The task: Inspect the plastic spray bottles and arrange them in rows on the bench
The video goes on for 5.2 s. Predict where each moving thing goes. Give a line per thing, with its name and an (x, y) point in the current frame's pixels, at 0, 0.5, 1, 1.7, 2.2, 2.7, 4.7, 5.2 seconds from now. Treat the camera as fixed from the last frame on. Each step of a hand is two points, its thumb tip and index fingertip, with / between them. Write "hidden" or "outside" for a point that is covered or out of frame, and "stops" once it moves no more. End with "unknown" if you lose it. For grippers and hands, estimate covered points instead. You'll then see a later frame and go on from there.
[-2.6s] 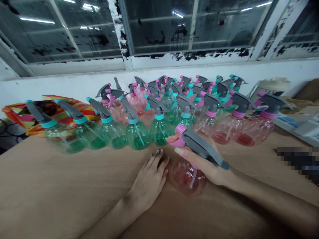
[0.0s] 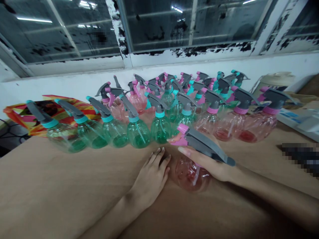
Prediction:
left hand: (166, 167)/(170, 157) (167, 167)/(170, 157) (167, 167)/(171, 158) (167, 168)/(170, 158) (167, 167)/(170, 157) (167, 167)/(170, 157) (166, 162)/(168, 152) (165, 162)/(168, 150)
right hand: (181, 149)/(175, 147) (180, 149)/(181, 153) (180, 152)/(175, 146) (180, 151)/(173, 144) (180, 149)/(181, 154) (181, 158)/(174, 136) unknown

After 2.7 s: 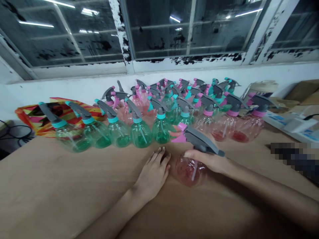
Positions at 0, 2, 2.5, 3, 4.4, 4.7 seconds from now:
pink spray bottle with grey trigger head: (192, 162) hidden hidden (279, 123) stops
green spray bottle with teal collar: (70, 133) (70, 133) hidden hidden (67, 145) (27, 180)
left hand: (168, 165)/(170, 155) (167, 160)/(168, 151) (166, 160)/(168, 149) (165, 155)/(170, 147) (74, 149)/(58, 142) (47, 182)/(30, 173)

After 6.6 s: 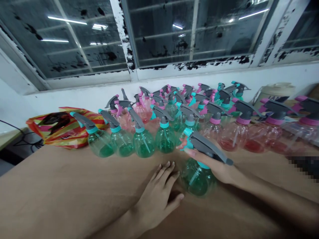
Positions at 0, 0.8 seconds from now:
right hand: (187, 150)/(182, 151) (189, 153)/(194, 159)

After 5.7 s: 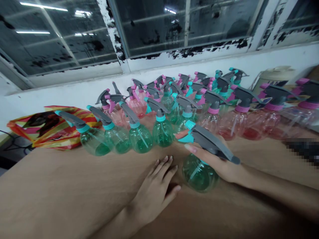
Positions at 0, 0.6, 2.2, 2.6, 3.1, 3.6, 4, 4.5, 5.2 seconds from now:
green spray bottle with teal collar: hidden (203, 168) (54, 183) (67, 150) (76, 145) (72, 145) (67, 144) stops
green spray bottle with teal collar: (93, 138) (93, 138) (93, 138) (93, 138) (93, 145) (101, 195) (168, 173) (201, 162) (197, 172)
left hand: (178, 188)/(178, 168) (179, 186)/(178, 167) (63, 189)/(53, 175) (72, 156)/(60, 147) (79, 151)/(69, 142) unknown

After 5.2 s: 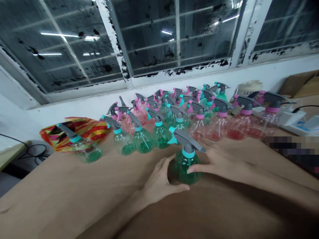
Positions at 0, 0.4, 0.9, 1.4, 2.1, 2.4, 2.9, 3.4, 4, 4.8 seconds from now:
green spray bottle with teal collar: (187, 163) (194, 165) (190, 161) stops
left hand: (186, 189)/(177, 155) (192, 192)/(183, 155) (179, 180)/(175, 154) (179, 178)/(174, 156) (179, 176)/(174, 156) (178, 176)/(174, 154) (178, 176)/(173, 155) (178, 176)/(173, 156) stops
right hand: (189, 167)/(185, 147) (181, 150)/(175, 138) (179, 144)/(175, 144) (179, 145)/(174, 145) (179, 148)/(172, 140) (178, 149)/(177, 148) (179, 152)/(171, 142) (178, 154)/(173, 142) (178, 156)/(176, 146) (177, 157)/(173, 145)

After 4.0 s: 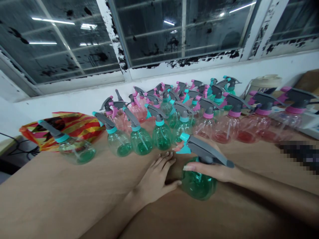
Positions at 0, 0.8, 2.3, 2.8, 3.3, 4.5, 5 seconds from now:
green spray bottle with teal collar: (199, 175) (200, 174) (201, 175) (201, 175) (181, 181) (90, 160) (94, 154)
left hand: (180, 183)/(177, 159) (180, 183)/(177, 161) (180, 183)/(176, 159) (179, 183)/(176, 161) (168, 202)/(168, 167) (96, 165)/(83, 156) (100, 158)/(86, 145)
right hand: (184, 166)/(182, 154) (184, 168)/(178, 152) (183, 165)/(186, 159) (184, 169)/(177, 146) (162, 170)/(159, 148) (102, 152)/(117, 132) (110, 143)/(114, 137)

